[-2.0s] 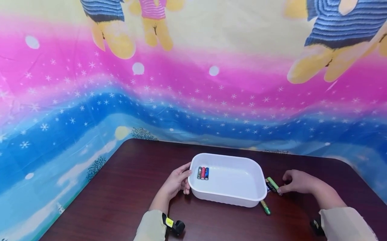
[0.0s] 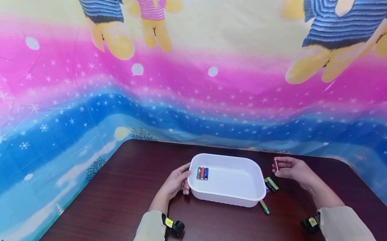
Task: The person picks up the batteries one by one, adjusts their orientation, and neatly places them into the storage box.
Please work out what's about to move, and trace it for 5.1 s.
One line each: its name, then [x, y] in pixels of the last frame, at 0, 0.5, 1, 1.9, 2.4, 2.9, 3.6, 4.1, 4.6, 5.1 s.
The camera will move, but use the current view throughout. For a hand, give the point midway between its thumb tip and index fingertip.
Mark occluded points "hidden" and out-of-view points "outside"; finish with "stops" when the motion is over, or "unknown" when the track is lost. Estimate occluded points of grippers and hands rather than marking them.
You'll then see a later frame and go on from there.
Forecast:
dark red battery: [276, 165] [269, 160] [261, 154] [242, 148] [236, 148] [228, 151] [220, 159] [215, 170] [211, 172] [209, 173]
right hand: [277, 166] [270, 161] [262, 155] [243, 149] [237, 149] [230, 152] [221, 161] [216, 174] [212, 175] [210, 176]

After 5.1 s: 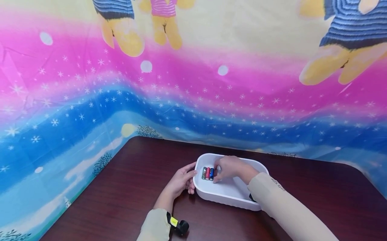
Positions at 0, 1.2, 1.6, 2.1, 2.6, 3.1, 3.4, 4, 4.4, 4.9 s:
light green battery: [279, 185] [279, 185] [279, 185] [279, 185] [280, 187] [285, 187] [285, 187] [286, 187] [284, 185] [284, 185]
right hand: [216, 177] [220, 169] [246, 156] [281, 176] [284, 189] [289, 189] [295, 190] [289, 187] stops

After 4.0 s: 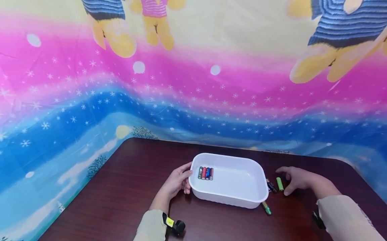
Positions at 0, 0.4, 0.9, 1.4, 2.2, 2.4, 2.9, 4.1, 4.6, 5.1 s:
light green battery: [280, 184] [278, 181] [277, 182] [281, 171] [272, 156] [269, 155] [258, 150] [236, 145] [232, 148] [230, 154]
right hand: [283, 184] [281, 185] [280, 185] [285, 174] [274, 157] [271, 155] [260, 150] [238, 145] [234, 148] [231, 155]

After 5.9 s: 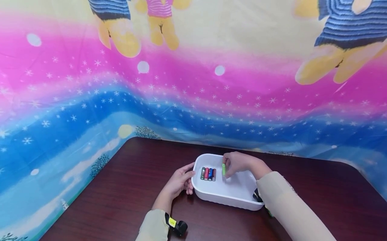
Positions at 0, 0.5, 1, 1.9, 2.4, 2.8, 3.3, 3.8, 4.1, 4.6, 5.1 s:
light green battery: [224, 169] [221, 175] stops
black and gold battery: [276, 189] [276, 189] [276, 189] [276, 189] [276, 189] [276, 189] [278, 185] [281, 182] [279, 185] [278, 171] [275, 156]
right hand: [226, 172] [223, 178] [220, 178] [235, 159] [272, 174] [278, 189] [282, 189] [281, 186] [282, 190] [280, 174] [275, 156]

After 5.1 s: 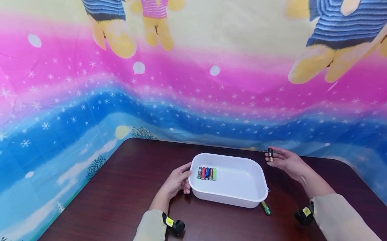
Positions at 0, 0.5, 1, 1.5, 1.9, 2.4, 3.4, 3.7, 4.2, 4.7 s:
black and gold battery: [270, 155] [257, 149] [243, 147] [235, 147] [233, 145] [227, 156] [221, 172] [220, 174] stops
right hand: [270, 154] [259, 149] [244, 147] [236, 147] [234, 146] [228, 158] [222, 175] [221, 176] [219, 177] [219, 174]

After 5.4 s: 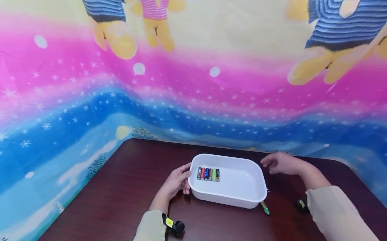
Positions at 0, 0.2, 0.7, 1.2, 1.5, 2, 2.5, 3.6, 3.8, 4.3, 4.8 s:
blue and yellow battery: [267, 190] [267, 190] [272, 191] [276, 191] [279, 192] [272, 192] [268, 192] [264, 151] [258, 147] [243, 147] [235, 147]
right hand: [266, 170] [271, 184] [266, 188] [273, 190] [274, 187] [274, 193] [269, 193] [265, 151] [258, 147] [244, 146] [237, 147]

